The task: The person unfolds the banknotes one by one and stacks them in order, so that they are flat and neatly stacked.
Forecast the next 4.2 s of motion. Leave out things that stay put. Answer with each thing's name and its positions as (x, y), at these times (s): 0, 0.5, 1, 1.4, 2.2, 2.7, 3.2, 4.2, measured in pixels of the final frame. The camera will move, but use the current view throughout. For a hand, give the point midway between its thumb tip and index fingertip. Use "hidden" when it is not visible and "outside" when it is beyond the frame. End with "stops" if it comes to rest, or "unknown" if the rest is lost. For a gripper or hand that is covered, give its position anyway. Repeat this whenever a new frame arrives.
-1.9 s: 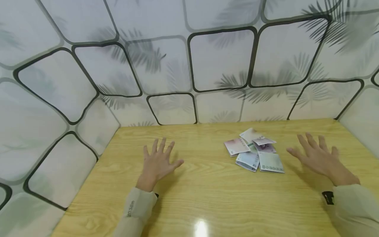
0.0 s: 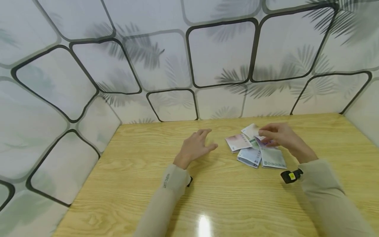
pink 100 banknote: (238, 142) (238, 142) (238, 142) (238, 142) (240, 142) (240, 142) (236, 142) (233, 130)
left hand: (214, 136) (220, 136) (226, 136) (230, 136) (235, 139) (237, 142) (232, 137) (220, 121)
right hand: (258, 132) (255, 133) (251, 135) (251, 137) (250, 138) (247, 137) (246, 137) (245, 133)

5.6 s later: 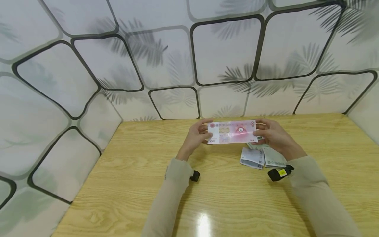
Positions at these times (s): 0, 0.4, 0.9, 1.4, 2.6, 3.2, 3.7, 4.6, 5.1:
pink 100 banknote: (232, 132) (232, 133) (229, 133) (227, 137) (220, 150) (217, 155) (216, 158) (210, 162) (203, 162)
left hand: (212, 128) (211, 128) (208, 128) (204, 132) (196, 145) (195, 151) (194, 155) (188, 155) (183, 153)
right hand: (250, 127) (250, 129) (249, 128) (247, 131) (238, 143) (235, 149) (233, 155) (227, 158) (221, 158)

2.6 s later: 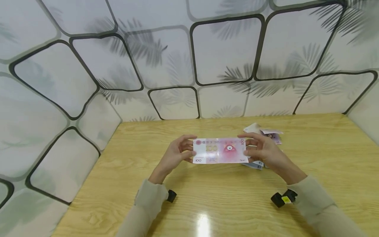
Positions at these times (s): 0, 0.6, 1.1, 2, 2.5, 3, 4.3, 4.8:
pink 100 banknote: (220, 151) (217, 156) (216, 160) (210, 163) (203, 163) stops
left hand: (196, 145) (195, 151) (194, 155) (188, 155) (183, 153) (178, 143) (216, 138) (227, 139)
right hand: (238, 144) (235, 149) (233, 155) (227, 158) (221, 159) (234, 146) (271, 136) (276, 138)

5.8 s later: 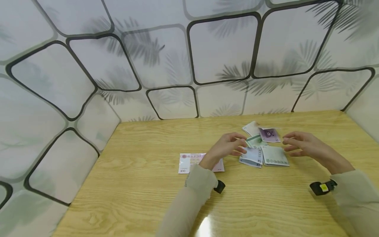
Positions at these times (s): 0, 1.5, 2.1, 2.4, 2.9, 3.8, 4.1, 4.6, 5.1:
teal 50 banknote: (275, 155) (275, 155) (279, 155) (286, 154) (293, 151) (279, 142) (274, 142) (267, 141) (257, 141)
left hand: (246, 140) (264, 149) (273, 151) (278, 151) (280, 147) (255, 141) (252, 139) (244, 135) (234, 134)
right hand: (283, 138) (283, 141) (286, 140) (288, 139) (287, 141) (293, 137) (290, 138) (287, 138) (278, 138)

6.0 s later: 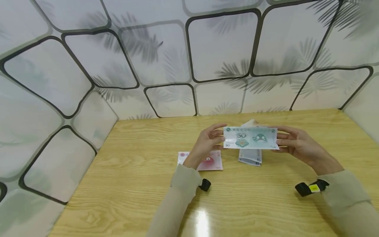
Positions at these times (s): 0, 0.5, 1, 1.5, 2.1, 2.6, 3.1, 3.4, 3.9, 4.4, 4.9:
teal 50 banknote: (250, 138) (243, 140) (238, 141) (233, 141) (229, 141) (224, 142) (219, 142) (217, 143) (213, 146) (208, 150) (204, 151)
left hand: (226, 131) (218, 134) (214, 132) (209, 136) (205, 138) (201, 138) (196, 138) (194, 137) (185, 134) (182, 138) (180, 140)
right hand: (272, 135) (264, 135) (260, 136) (254, 136) (249, 137) (245, 139) (241, 139) (237, 138) (231, 138) (223, 142) (220, 144)

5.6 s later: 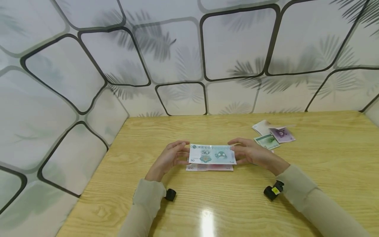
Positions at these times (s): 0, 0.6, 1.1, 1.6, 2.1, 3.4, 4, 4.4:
left hand: (188, 143) (187, 146) (187, 147) (187, 143) (198, 137) (222, 135) (232, 133) (237, 129)
right hand: (229, 146) (228, 147) (229, 148) (231, 147) (249, 137) (282, 133) (287, 132) (281, 128)

